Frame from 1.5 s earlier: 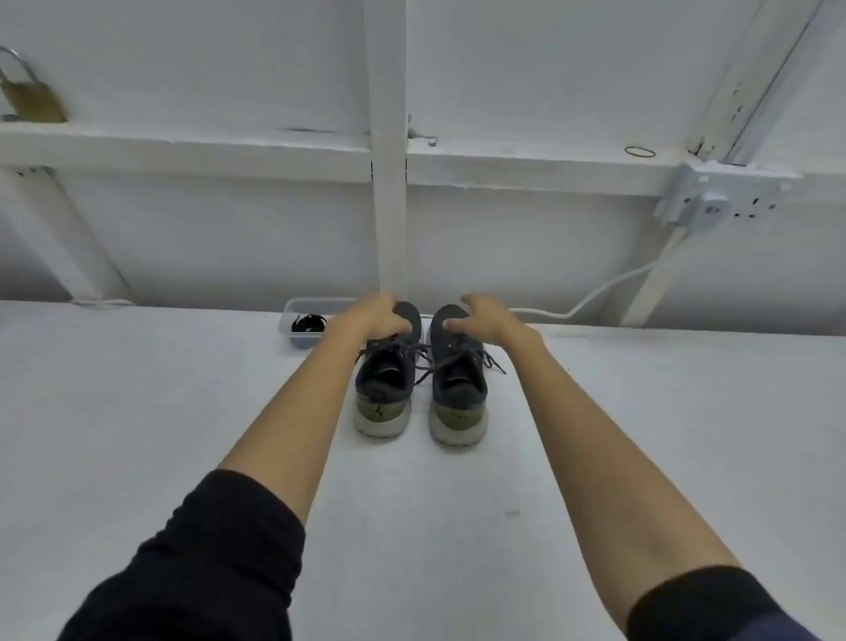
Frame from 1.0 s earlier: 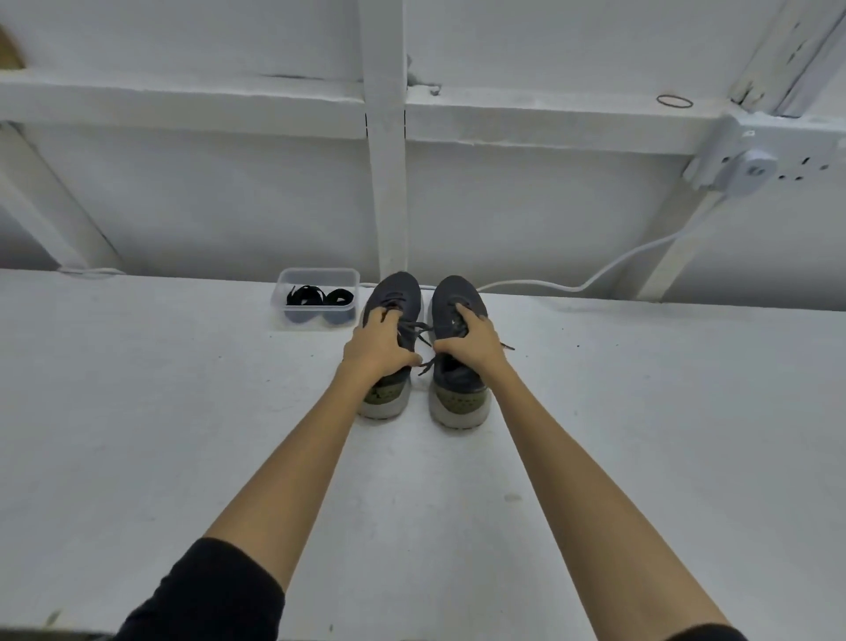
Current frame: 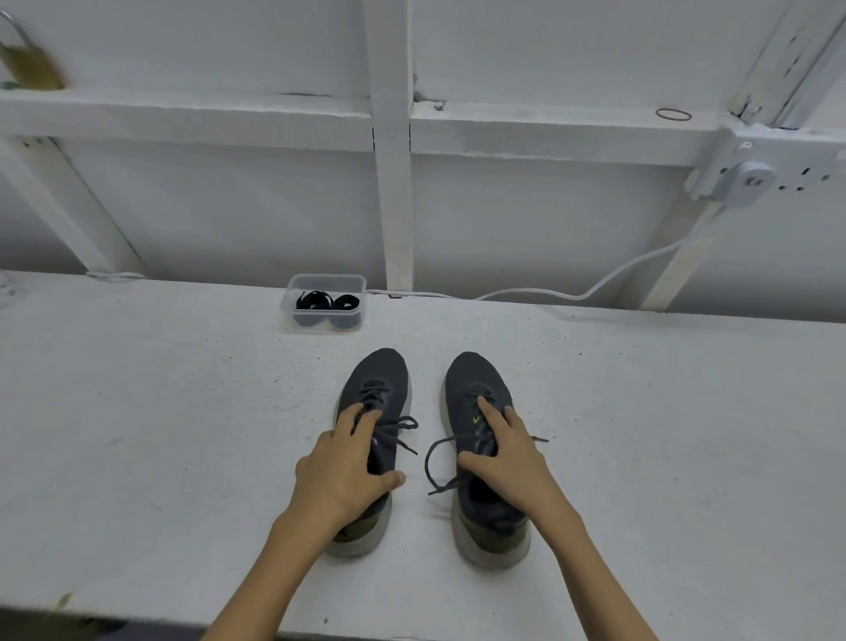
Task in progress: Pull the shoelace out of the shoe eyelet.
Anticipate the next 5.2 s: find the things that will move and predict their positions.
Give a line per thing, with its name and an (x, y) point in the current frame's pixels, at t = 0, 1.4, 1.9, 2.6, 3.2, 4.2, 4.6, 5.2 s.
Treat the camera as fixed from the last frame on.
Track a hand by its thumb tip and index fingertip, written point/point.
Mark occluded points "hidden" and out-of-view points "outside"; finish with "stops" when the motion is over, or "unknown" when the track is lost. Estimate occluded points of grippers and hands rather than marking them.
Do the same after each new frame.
dark gray sneaker (left foot): (368, 449) (364, 456) (364, 456) (364, 456) (360, 456) (289, 436) stops
dark gray sneaker (right foot): (484, 457) (473, 443) (473, 443) (473, 443) (483, 464) (478, 450) stops
clear plastic box of black laces: (325, 303) (326, 303) (416, 312) (556, 334) stops
dark gray shoelace: (473, 439) (473, 439) (473, 439) (473, 439) (473, 439) (473, 439) (487, 417) (489, 420)
left hand: (406, 468)/(376, 402) (295, 437)/(288, 406) (295, 438)/(287, 407) (305, 428)/(290, 407) (325, 463)/(346, 414) (351, 406)/(360, 363) (483, 450)/(480, 416) (478, 446)/(478, 419)
right hand: (459, 453)/(479, 393) (347, 334)/(354, 307) (438, 334)/(455, 321) (569, 357)/(591, 321) (488, 480)/(491, 411) (473, 459)/(483, 402) (510, 430)/(500, 417) (498, 427)/(494, 426)

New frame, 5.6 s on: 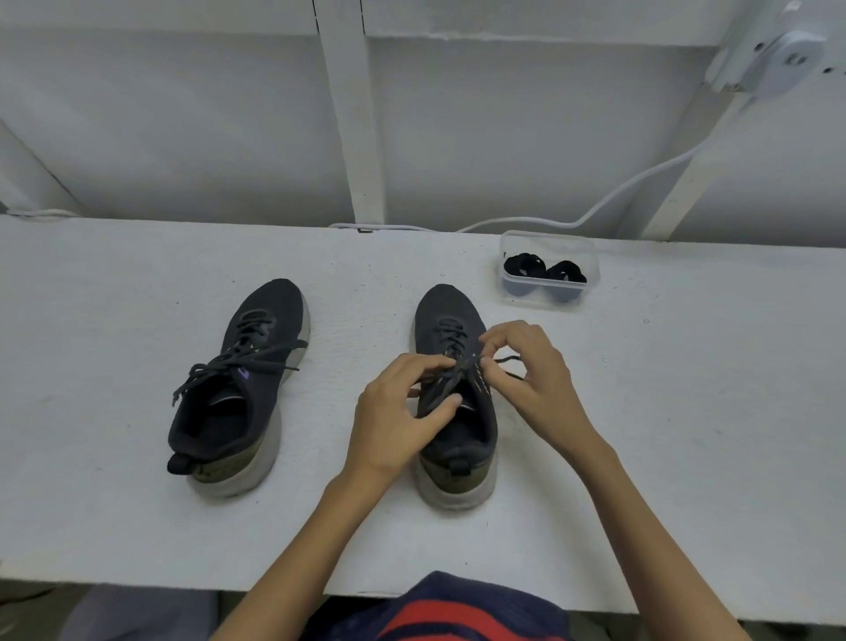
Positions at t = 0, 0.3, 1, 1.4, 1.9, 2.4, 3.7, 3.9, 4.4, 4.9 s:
dark gray shoelace: (465, 366) (474, 360) (455, 367) (454, 369) (457, 367) (455, 367) (450, 359) (461, 356) (483, 368) (454, 361)
left hand: (457, 394)/(454, 359) (453, 397)/(450, 362) (416, 361)/(411, 343) (410, 363)/(392, 330) (398, 377)/(369, 304) (404, 372)/(409, 357) (440, 367)/(428, 335) (460, 393)/(448, 351) (448, 388)/(432, 373) (436, 381)/(435, 365)
right hand: (484, 363)/(484, 363) (507, 346)/(506, 350) (483, 368)/(469, 360) (481, 359)/(479, 361) (495, 362)/(496, 361) (489, 364)/(488, 353) (473, 366)/(459, 346) (499, 344)/(493, 344) (546, 354)/(554, 349) (467, 373)/(462, 366)

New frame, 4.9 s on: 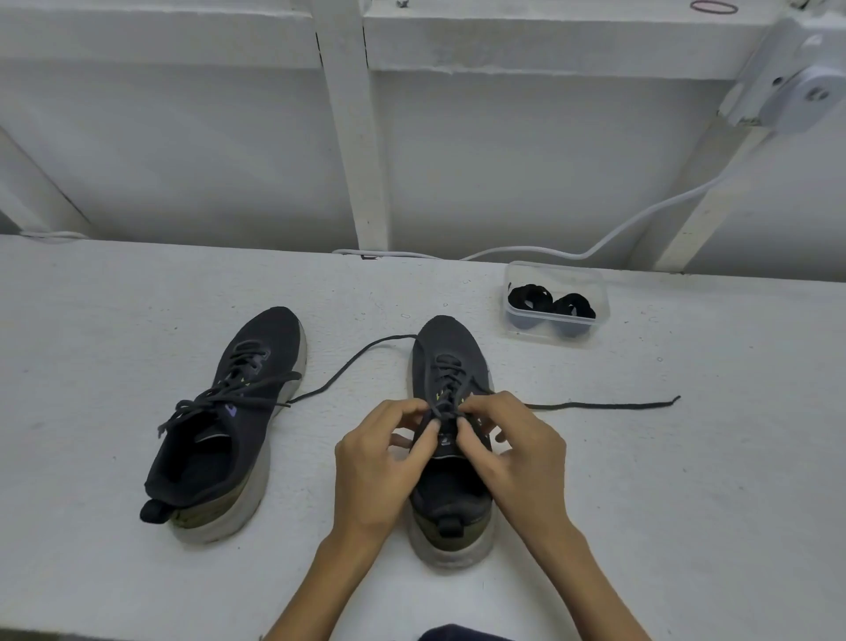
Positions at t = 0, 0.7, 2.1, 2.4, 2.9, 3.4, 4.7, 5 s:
dark gray shoelace: (451, 403) (508, 371) (454, 390) (465, 413) (458, 399) (472, 407) (474, 409) (488, 400)
left hand: (432, 424)/(430, 407) (443, 423)/(452, 400) (443, 414)/(435, 379) (443, 418)/(438, 380) stops
right hand: (463, 418)/(459, 409) (575, 345)/(561, 337) (489, 386)/(468, 377) (470, 419)/(468, 420) (460, 390)/(462, 398) (487, 393)/(486, 403) (475, 411)/(481, 421) (518, 365)/(508, 387)

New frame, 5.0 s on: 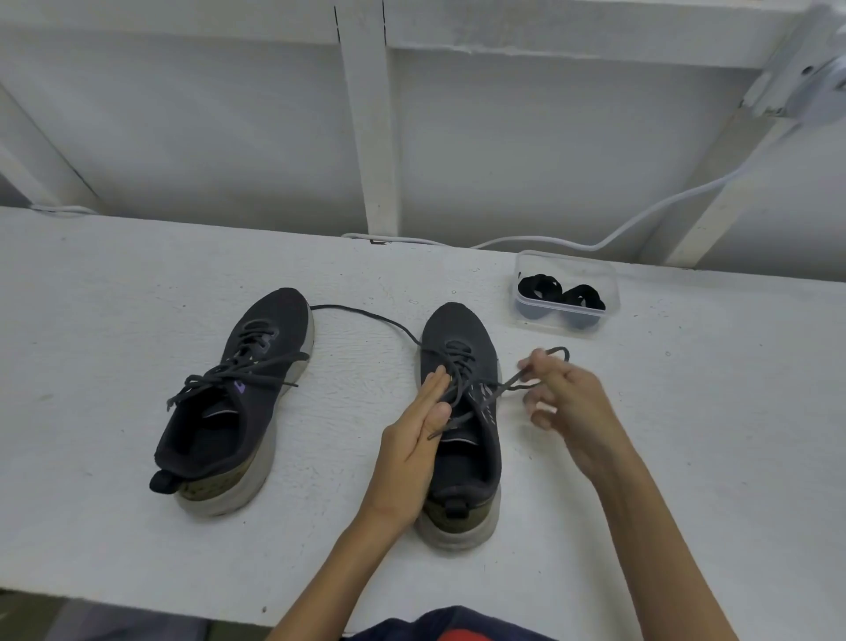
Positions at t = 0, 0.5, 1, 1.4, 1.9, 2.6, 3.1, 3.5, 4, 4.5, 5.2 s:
dark gray shoelace: (496, 386) (493, 375) (501, 382) (488, 382) (461, 383) (458, 381) (458, 378) (451, 375) (445, 377) (440, 373) (415, 374)
left hand: (446, 406)/(446, 371) (446, 405)/(446, 370) (449, 405)/(448, 370) (431, 402)/(443, 396) (445, 396)/(448, 399) (441, 389)/(441, 403) (445, 385)/(440, 404) (442, 389)/(438, 405) (437, 381)/(428, 398) (434, 372)/(424, 388) (385, 335)/(389, 353)
right hand: (527, 352)/(515, 374) (494, 368)/(490, 387) (523, 364)/(515, 398) (515, 378)/(515, 417) (478, 393)/(477, 377) (461, 401)/(468, 364) stops

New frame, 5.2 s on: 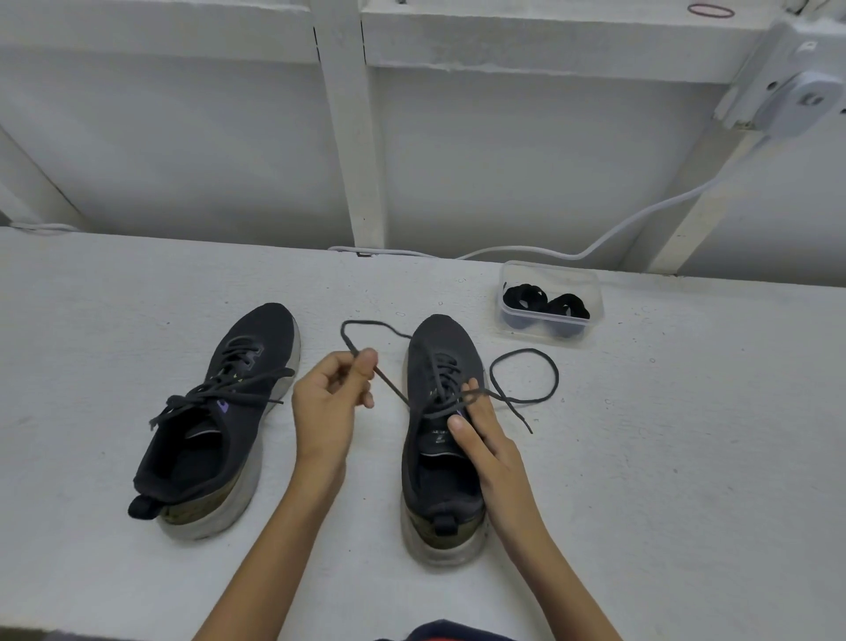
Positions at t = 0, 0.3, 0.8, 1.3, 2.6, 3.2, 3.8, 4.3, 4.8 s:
dark gray shoelace: (400, 389) (414, 386) (407, 390) (407, 385) (457, 388) (479, 380) (466, 389) (497, 380) (504, 381)
left hand: (370, 350)/(374, 368) (419, 392)/(419, 397) (391, 368)/(394, 385) (384, 374)/(392, 406) (440, 424)/(433, 382) stops
right hand: (445, 416)/(454, 374) (444, 416)/(449, 379) (448, 421)/(458, 376) (467, 406)/(452, 398) (465, 396)/(464, 400) (499, 357)/(494, 372) (458, 403)/(463, 410) (495, 368)/(500, 382) (512, 352)/(512, 372)

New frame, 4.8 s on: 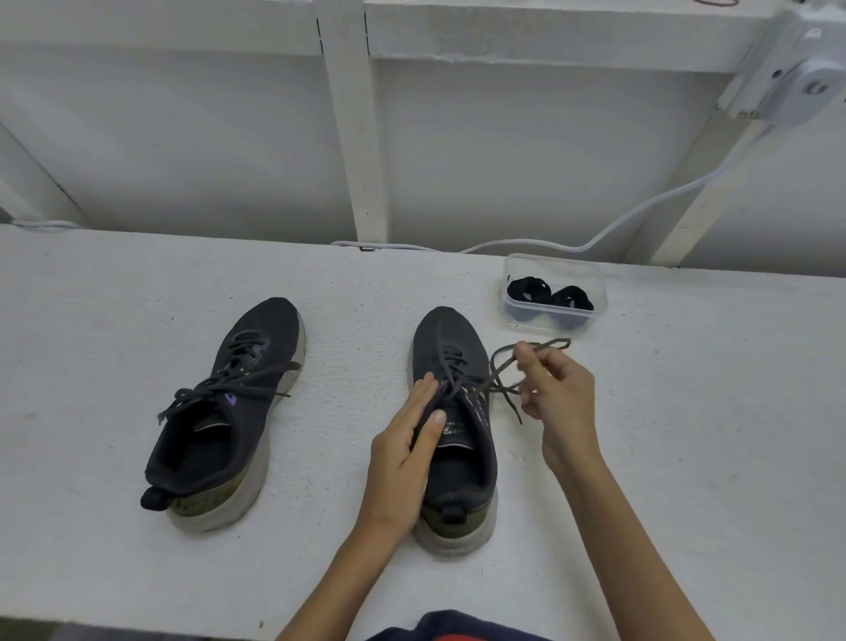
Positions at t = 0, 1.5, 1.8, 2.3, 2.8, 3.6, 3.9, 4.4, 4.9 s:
dark gray shoelace: (510, 371) (527, 371) (530, 374) (510, 374) (513, 373) (488, 369) (471, 369) stops
left hand: (442, 413)/(438, 374) (444, 413)/(440, 376) (426, 392)/(444, 387) (435, 371)/(435, 376) (438, 391)/(439, 399) (426, 355)/(425, 380) (370, 323)/(375, 344) (400, 343)/(402, 367) (440, 378)/(437, 387)
right hand: (517, 343)/(518, 363) (535, 345)/(529, 375) (472, 391)/(469, 382) (450, 394)/(464, 359) (453, 398)/(469, 361) (455, 395)/(470, 359) (454, 397)/(467, 361) stops

